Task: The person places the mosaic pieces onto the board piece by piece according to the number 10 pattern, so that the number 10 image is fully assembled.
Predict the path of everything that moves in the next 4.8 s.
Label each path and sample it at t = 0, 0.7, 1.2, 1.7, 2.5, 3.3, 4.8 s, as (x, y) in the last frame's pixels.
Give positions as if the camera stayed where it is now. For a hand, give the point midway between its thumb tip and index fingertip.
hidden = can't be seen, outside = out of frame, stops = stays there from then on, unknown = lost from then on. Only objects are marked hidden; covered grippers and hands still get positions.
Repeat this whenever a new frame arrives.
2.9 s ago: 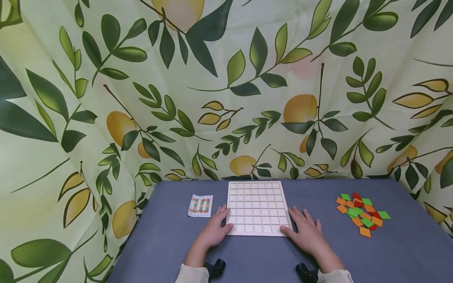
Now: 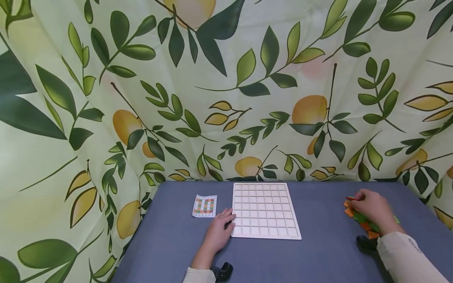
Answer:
orange square tile: (348, 204) (348, 204) (348, 204) (348, 204) (348, 204) (345, 203) (316, 194)

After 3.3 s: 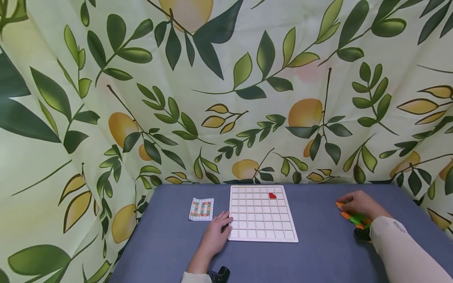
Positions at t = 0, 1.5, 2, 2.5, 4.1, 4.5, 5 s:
orange square tile: (340, 205) (313, 196) (269, 193) (263, 194) stops
green square tile: (348, 201) (348, 201) (348, 201) (348, 201) hidden (330, 198) (316, 195)
right hand: (344, 208) (315, 203) (271, 196) (264, 196) unknown

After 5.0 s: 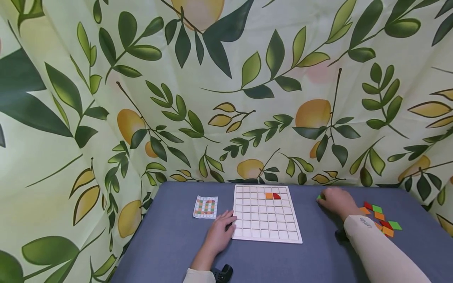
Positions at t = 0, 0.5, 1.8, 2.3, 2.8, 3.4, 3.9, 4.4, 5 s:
green square tile: (322, 197) (282, 199) (278, 202) stops
orange square tile: (351, 218) (351, 218) (351, 218) (351, 218) (351, 218) (343, 217) (341, 216) (307, 209) (279, 209)
right hand: (326, 204) (283, 204) (284, 205) (317, 202) (358, 218) (348, 221) (346, 220) (310, 213) (282, 213)

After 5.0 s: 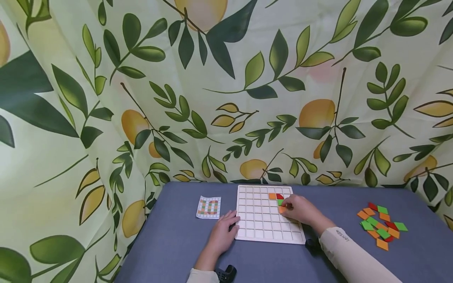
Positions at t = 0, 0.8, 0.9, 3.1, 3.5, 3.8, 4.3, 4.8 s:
green square tile: (382, 210) (382, 210) (382, 210) hidden (363, 202) (323, 202) (285, 214) (284, 217)

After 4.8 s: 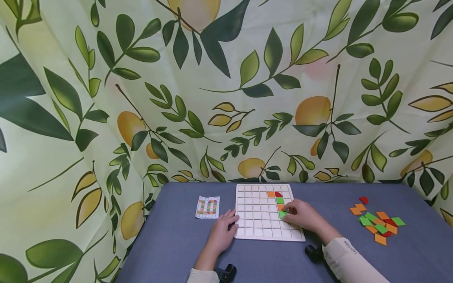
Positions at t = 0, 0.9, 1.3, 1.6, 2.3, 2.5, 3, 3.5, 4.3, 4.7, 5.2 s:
red quarter-circle tile: (364, 200) (364, 200) (364, 200) (354, 201) (337, 203) (326, 206) (299, 212) (284, 223) stops
right hand: (286, 218) (296, 213) (335, 201) (358, 197) (341, 208) (330, 210) (302, 216) (288, 223) (286, 226) (291, 225) (328, 216)

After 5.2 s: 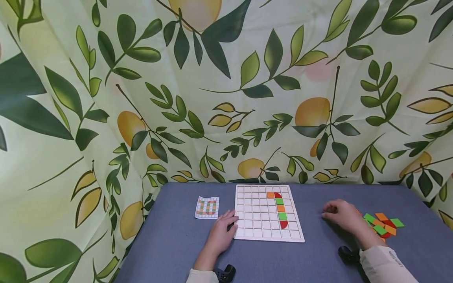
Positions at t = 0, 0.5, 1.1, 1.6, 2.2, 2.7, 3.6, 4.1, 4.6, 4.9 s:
orange square tile: (351, 218) (350, 218) (328, 221) (323, 219) (291, 222) (276, 224) stops
orange square tile: (355, 212) (355, 212) (355, 212) (355, 212) (355, 212) (355, 212) (355, 212) (355, 212) (351, 210) (337, 203)
green square tile: hidden hidden hidden hidden (358, 224) (358, 224) (358, 224) (358, 224) (350, 227) (348, 232)
green square tile: (369, 218) (369, 218) (369, 218) (369, 218) (369, 218) (369, 218) (369, 218) (369, 218) (357, 217) (337, 213)
right hand: (327, 216) (350, 219) (333, 222) (326, 222) (295, 225) (279, 228) (304, 218) unknown

